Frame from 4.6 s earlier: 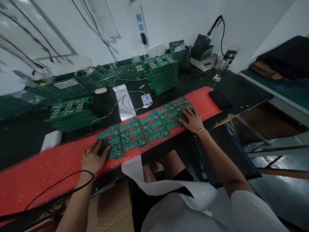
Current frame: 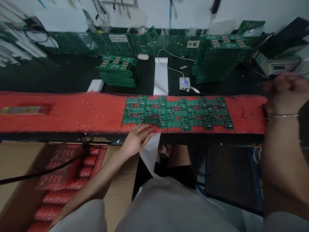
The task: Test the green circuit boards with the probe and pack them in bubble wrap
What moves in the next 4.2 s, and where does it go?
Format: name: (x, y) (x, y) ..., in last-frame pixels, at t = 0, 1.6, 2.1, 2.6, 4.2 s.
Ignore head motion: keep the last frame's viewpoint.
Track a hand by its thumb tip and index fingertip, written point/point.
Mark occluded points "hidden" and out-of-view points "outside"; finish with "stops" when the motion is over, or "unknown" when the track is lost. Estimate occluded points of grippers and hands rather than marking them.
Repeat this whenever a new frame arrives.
test probe with coloured wires: (251, 111) (225, 102) (226, 103) (195, 88) (198, 68)
right hand: (278, 78)/(279, 79) (227, 101)/(229, 105) (227, 104)/(228, 106) (185, 92)/(184, 93) (185, 75)/(188, 76)

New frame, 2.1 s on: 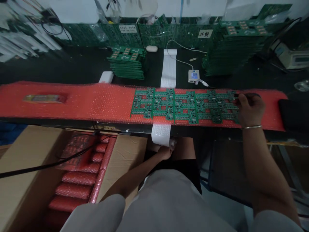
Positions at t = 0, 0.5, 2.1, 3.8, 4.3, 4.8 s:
test probe with coloured wires: (238, 95) (205, 78) (208, 58) hidden (198, 50) (197, 53)
left hand: (177, 150)/(176, 151) (163, 139)/(167, 130) (123, 108)/(126, 101) (166, 73)/(164, 69) (164, 56)/(166, 47) (167, 57)/(166, 47)
right hand: (240, 96)/(240, 98) (195, 83)/(193, 85) (194, 66)/(198, 68) unknown

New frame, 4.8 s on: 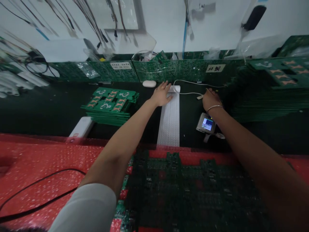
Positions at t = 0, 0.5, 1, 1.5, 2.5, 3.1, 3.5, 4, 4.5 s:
test probe with coloured wires: (211, 91) (198, 94) (206, 85) (210, 127) (203, 155) (203, 154) (196, 138) (194, 136) (192, 144)
red bubble wrap sheet: (77, 168) (77, 168) (77, 168) (77, 168) (77, 168) (98, 161) stops
row of green circuit boards: (193, 190) (193, 190) (193, 190) (193, 190) (193, 190) (192, 191) (194, 192) (193, 196) (195, 197)
left hand: (171, 96)/(171, 85) (174, 96)/(172, 82) (177, 101)/(174, 91) (175, 108)/(176, 99) (156, 166)/(161, 153) (156, 168)/(160, 155) (155, 168)/(161, 155) (155, 172)/(160, 160) (156, 175)/(160, 163)
right hand: (208, 95)/(206, 95) (187, 95)/(190, 98) (200, 85)/(203, 89) (183, 130)/(181, 132) (183, 157)/(171, 152) (182, 154)/(173, 151) (179, 146)/(179, 145) (180, 149)/(182, 149) (178, 155)/(185, 162)

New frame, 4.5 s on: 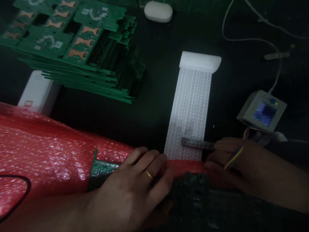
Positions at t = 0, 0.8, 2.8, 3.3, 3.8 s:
test probe with coloured wires: (239, 151) (261, 192) hidden hidden (269, 209)
red bubble wrap sheet: (68, 155) (74, 164) hidden hidden (59, 168)
row of green circuit boards: (215, 209) outside hidden hidden outside
left hand: (168, 192)/(174, 172) (162, 230)/(168, 205) unknown
right hand: (208, 164)/(219, 177) (218, 199)/(233, 211) unknown

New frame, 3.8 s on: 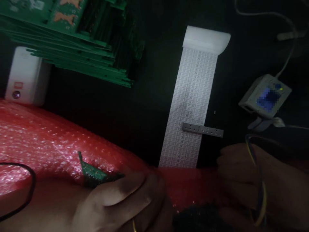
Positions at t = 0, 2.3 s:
test probe with coloured wires: (259, 180) outside
row of green circuit boards: (203, 220) outside
left hand: (162, 217)/(165, 202) outside
right hand: (221, 210)/(236, 206) outside

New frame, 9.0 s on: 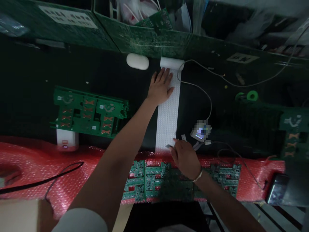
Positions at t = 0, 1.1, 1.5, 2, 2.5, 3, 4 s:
white label strip: (168, 113) (167, 117) (167, 116) (167, 116) (167, 118) stops
small utility knife: (169, 148) (180, 73) (179, 73) (179, 73) (178, 76) (178, 81) (178, 89)
left hand: (175, 87)/(175, 73) (176, 80)/(176, 70) (176, 82)/(179, 73) stops
right hand: (171, 146)/(173, 143) (182, 72)/(181, 74) (181, 74)/(180, 75) (180, 72)/(179, 76) (180, 77)/(180, 81) (180, 81)/(180, 85) (179, 92)/(180, 93)

